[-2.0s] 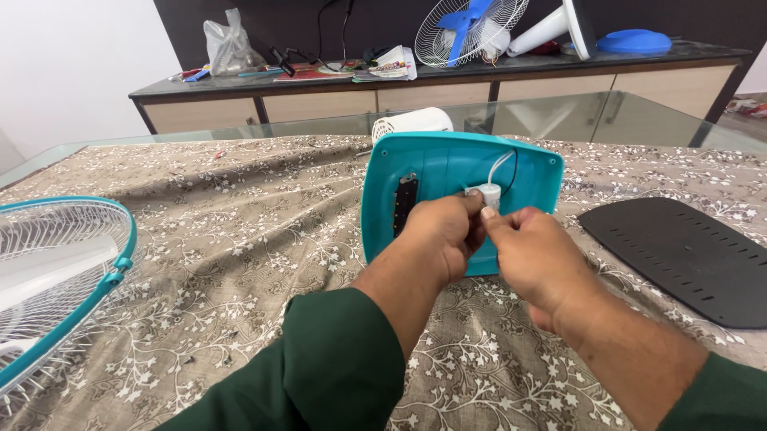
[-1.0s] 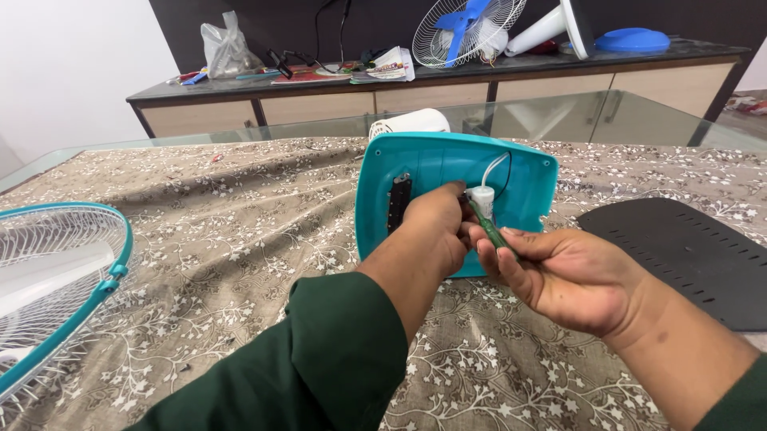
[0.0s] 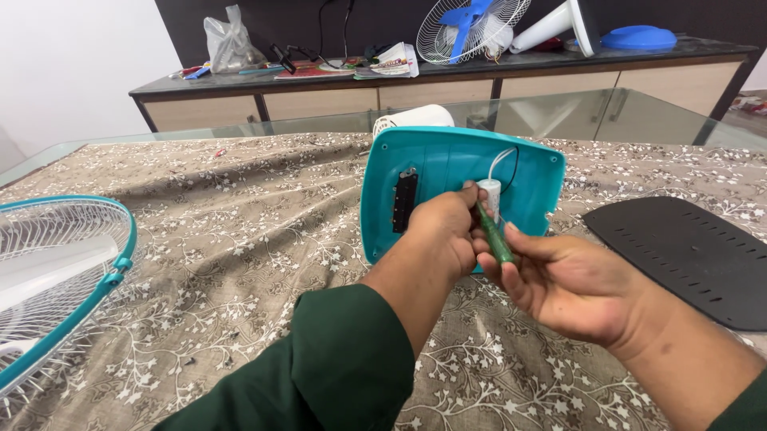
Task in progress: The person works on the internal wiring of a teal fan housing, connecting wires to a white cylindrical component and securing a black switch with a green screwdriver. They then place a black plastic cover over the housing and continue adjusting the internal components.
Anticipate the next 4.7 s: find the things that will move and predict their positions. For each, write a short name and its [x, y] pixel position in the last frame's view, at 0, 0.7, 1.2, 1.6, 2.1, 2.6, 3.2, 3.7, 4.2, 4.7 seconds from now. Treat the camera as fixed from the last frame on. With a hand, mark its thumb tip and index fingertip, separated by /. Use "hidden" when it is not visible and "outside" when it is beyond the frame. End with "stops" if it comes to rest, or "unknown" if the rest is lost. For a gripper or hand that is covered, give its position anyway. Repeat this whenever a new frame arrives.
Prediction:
green screwdriver: [490, 230] [492, 229] [491, 246] [530, 250] [549, 181] [546, 167] stops
left hand: [474, 181]/[481, 195] [472, 189]/[485, 188] [472, 183]/[482, 192] [472, 185]/[479, 194] [462, 176]/[476, 189] [464, 183]/[473, 191] [472, 204]/[453, 205] [478, 185]/[483, 199] [473, 186]/[478, 205] [478, 183]/[485, 201]
right hand: [514, 226]/[489, 240] [514, 226]/[485, 239] [495, 268]/[486, 264] [530, 265]/[518, 268] [489, 213]/[507, 203] [488, 201]/[525, 194] [491, 192]/[524, 191] [490, 197]/[526, 194] [499, 197]/[530, 190] [496, 195]/[532, 192]

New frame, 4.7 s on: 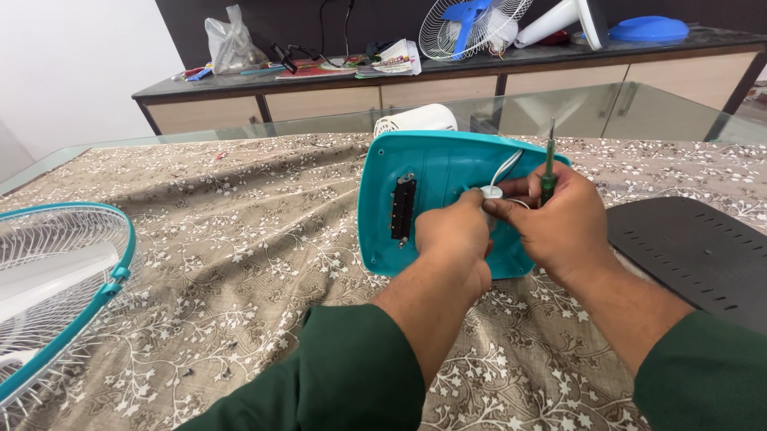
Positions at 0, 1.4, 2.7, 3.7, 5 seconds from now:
green screwdriver: [549, 166] [546, 175] [571, 217] [550, 188] [554, 184]
white cylindrical capacitor: [490, 196] [492, 200] [471, 220] [478, 205] [495, 196]
left hand: [477, 189]/[485, 207] [478, 196]/[484, 213] [485, 227]/[476, 235] [477, 223]/[466, 197] [499, 255]/[486, 243]
right hand: [496, 201]/[533, 197] [492, 209]/[533, 208] [517, 257]/[543, 238] [505, 217]/[530, 206] [505, 201]/[523, 202]

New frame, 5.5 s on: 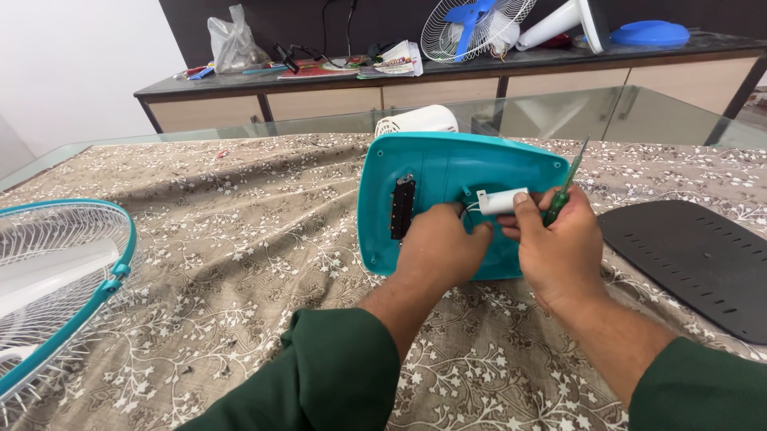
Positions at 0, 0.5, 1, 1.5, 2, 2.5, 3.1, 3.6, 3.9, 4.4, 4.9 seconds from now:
green screwdriver: [566, 186] [553, 193] [542, 201] [531, 214] [534, 218] [534, 218] [535, 217] [537, 217] [533, 214] [516, 217] [496, 219]
white cylindrical capacitor: [503, 201] [491, 207] [479, 204] [475, 204] [478, 204] [478, 204] [480, 202] [483, 203] [482, 202] stops
left hand: [485, 228]/[466, 222] [463, 212]/[452, 202] [462, 209]/[450, 195] [444, 236]/[449, 231] [424, 268]/[435, 269] [437, 232]/[450, 231] [464, 196]/[460, 196] [468, 194]/[458, 200] [469, 194]/[462, 182] [472, 193]/[469, 184] [471, 198]/[467, 186]
right hand: [519, 195]/[535, 207] [506, 200]/[517, 205] [489, 205]/[504, 212] [480, 205]/[496, 214] [481, 205]/[494, 206] [483, 203]/[490, 205] [481, 201]/[500, 216] [483, 202]/[501, 217] [482, 202]/[482, 201] [511, 210]/[508, 228] [502, 231]/[500, 227]

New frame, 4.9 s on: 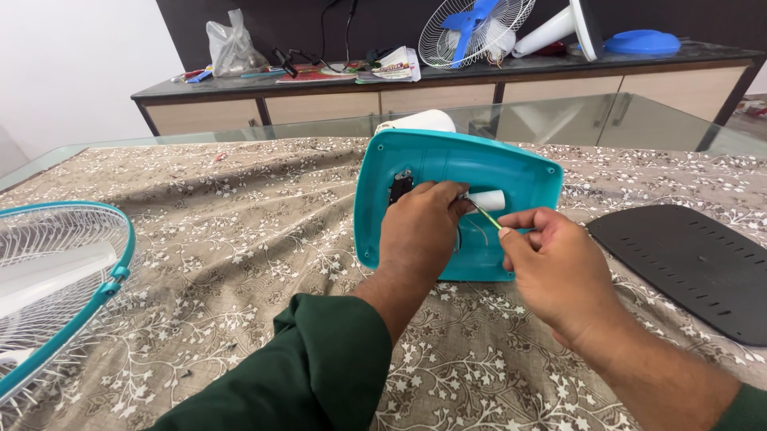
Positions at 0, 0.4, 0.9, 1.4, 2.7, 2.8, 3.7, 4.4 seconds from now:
green screwdriver: [494, 223] [492, 225] [491, 237] [489, 239] [479, 238] [479, 244] [474, 250] [477, 237]
left hand: [470, 201]/[465, 190] [467, 204]/[464, 190] [466, 202]/[463, 191] [464, 204]/[461, 191] [459, 207]/[460, 191] [460, 207]/[459, 191] [451, 223]/[463, 186] [452, 218]/[464, 185]
right hand: [500, 234]/[498, 230] [499, 233]/[495, 232] [502, 234]/[495, 239] [489, 229]/[493, 240] [474, 217]/[470, 227] [471, 216]/[471, 227] [469, 215]/[462, 229] [476, 213]/[463, 222]

